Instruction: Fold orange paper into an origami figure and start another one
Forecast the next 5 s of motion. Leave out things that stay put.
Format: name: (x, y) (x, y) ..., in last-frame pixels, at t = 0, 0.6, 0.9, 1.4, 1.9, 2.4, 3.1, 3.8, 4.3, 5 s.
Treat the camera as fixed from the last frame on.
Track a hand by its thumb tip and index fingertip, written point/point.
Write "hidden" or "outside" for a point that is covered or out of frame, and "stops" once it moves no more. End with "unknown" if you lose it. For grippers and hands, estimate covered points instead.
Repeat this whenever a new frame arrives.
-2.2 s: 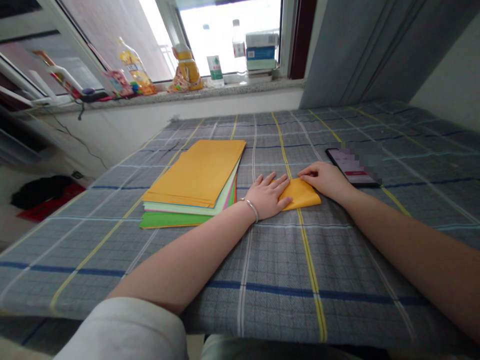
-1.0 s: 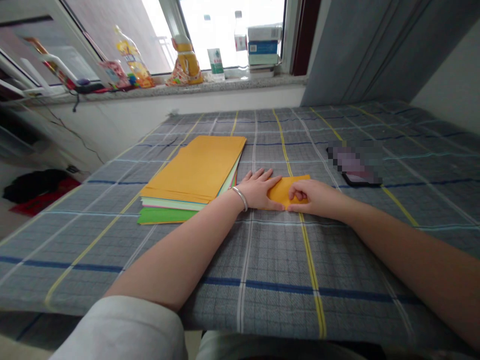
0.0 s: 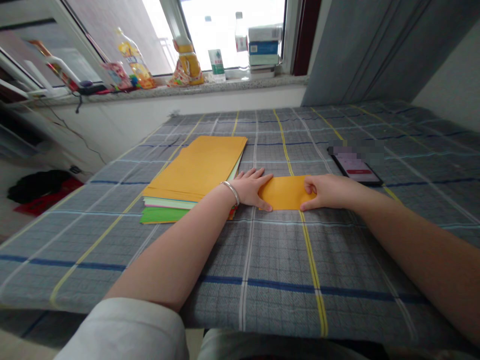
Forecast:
orange origami paper: (287, 193) (287, 193) (289, 193) (289, 182) (292, 176) (291, 174) (290, 174) (294, 179) (291, 178) (289, 171)
left hand: (273, 213)/(273, 175) (264, 215)/(270, 179) (274, 212)/(278, 186) (286, 201)/(287, 200) (291, 189)/(288, 190) (285, 181)/(282, 184) (279, 181)/(279, 182) (288, 184)/(288, 185) (280, 183)/(281, 185) (267, 178)/(269, 178)
right hand: (301, 208)/(310, 194) (314, 210)/(319, 196) (311, 209)/(307, 197) (295, 203)/(296, 204) (299, 187)/(299, 191) (306, 182)/(305, 183) (316, 176)/(316, 177) (299, 184)/(299, 186) (300, 186)/(298, 190) (312, 178)/(310, 183)

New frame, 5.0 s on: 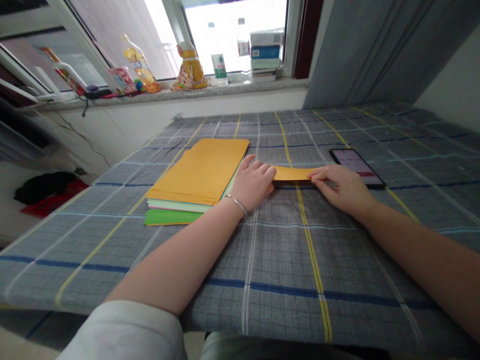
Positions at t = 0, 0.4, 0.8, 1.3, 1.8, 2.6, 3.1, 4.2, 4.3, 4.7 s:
left hand: (269, 180)/(272, 180) (281, 184)/(280, 185) (280, 185)/(279, 185) (268, 181)/(270, 179) (257, 177)/(261, 176) (275, 181)/(267, 180) (295, 190)/(289, 191) (269, 179)/(271, 178) (274, 182)/(274, 182) (279, 188)/(277, 188)
right hand: (315, 181)/(312, 185) (305, 190)/(303, 193) (305, 190)/(304, 195) (310, 185)/(311, 192) (312, 184)/(315, 190) (320, 180)/(314, 178) (307, 189)/(302, 192) (322, 182)/(315, 181) (318, 185)/(311, 184) (313, 188)/(306, 188)

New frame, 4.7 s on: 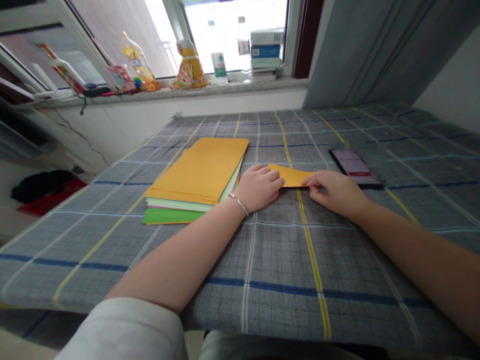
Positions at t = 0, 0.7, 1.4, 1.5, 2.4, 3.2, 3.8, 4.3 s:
orange origami paper: (291, 177) (291, 175) (291, 181) (291, 181) (299, 176) (299, 196) (295, 191) (292, 186)
left hand: (279, 187)/(277, 187) (259, 177)/(261, 176) (267, 184)/(261, 178) (268, 185)/(262, 179) (272, 197)/(278, 195) (275, 189)/(279, 182) (271, 175)/(270, 158) (258, 174)/(262, 156)
right hand: (312, 187)/(306, 188) (320, 185)/(317, 186) (311, 193)/(305, 190) (306, 194)/(302, 181) (317, 176)/(316, 155) (328, 221)/(307, 203) (307, 223)/(285, 217) unknown

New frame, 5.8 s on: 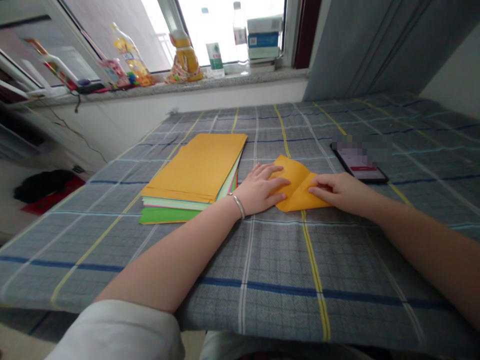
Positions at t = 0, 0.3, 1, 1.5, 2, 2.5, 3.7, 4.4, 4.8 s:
left hand: (284, 196)/(289, 183) (291, 209)/(290, 201) (287, 207)/(279, 210) (288, 203)/(293, 197) (285, 201)/(294, 197) (292, 203)/(297, 193) (290, 199)/(300, 192) (289, 198)/(293, 196) (285, 200)/(281, 200)

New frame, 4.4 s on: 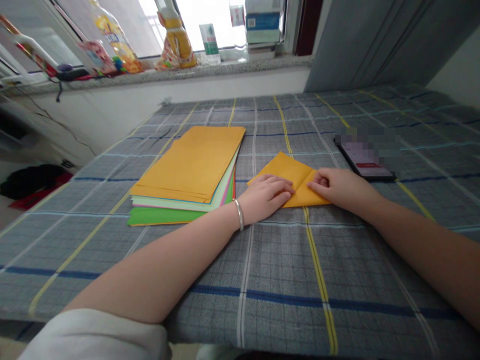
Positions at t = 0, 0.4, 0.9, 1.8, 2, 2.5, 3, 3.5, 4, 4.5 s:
left hand: (291, 197)/(294, 195) (286, 199)/(282, 199) (272, 202)/(268, 204) (284, 194)/(276, 199) (285, 191)/(283, 190) (284, 190)/(292, 188) (290, 192)/(298, 186) (286, 193)/(299, 182) (281, 194)/(297, 185) (288, 209)/(300, 187)
right hand: (310, 185)/(319, 189) (315, 190)/(319, 187) (322, 208)/(305, 208) (311, 188)/(328, 191) (312, 187)/(327, 191) (312, 187)/(324, 192) (313, 185)/(324, 193) (312, 185)/(308, 177) (309, 186)/(301, 180) (307, 191)/(301, 193)

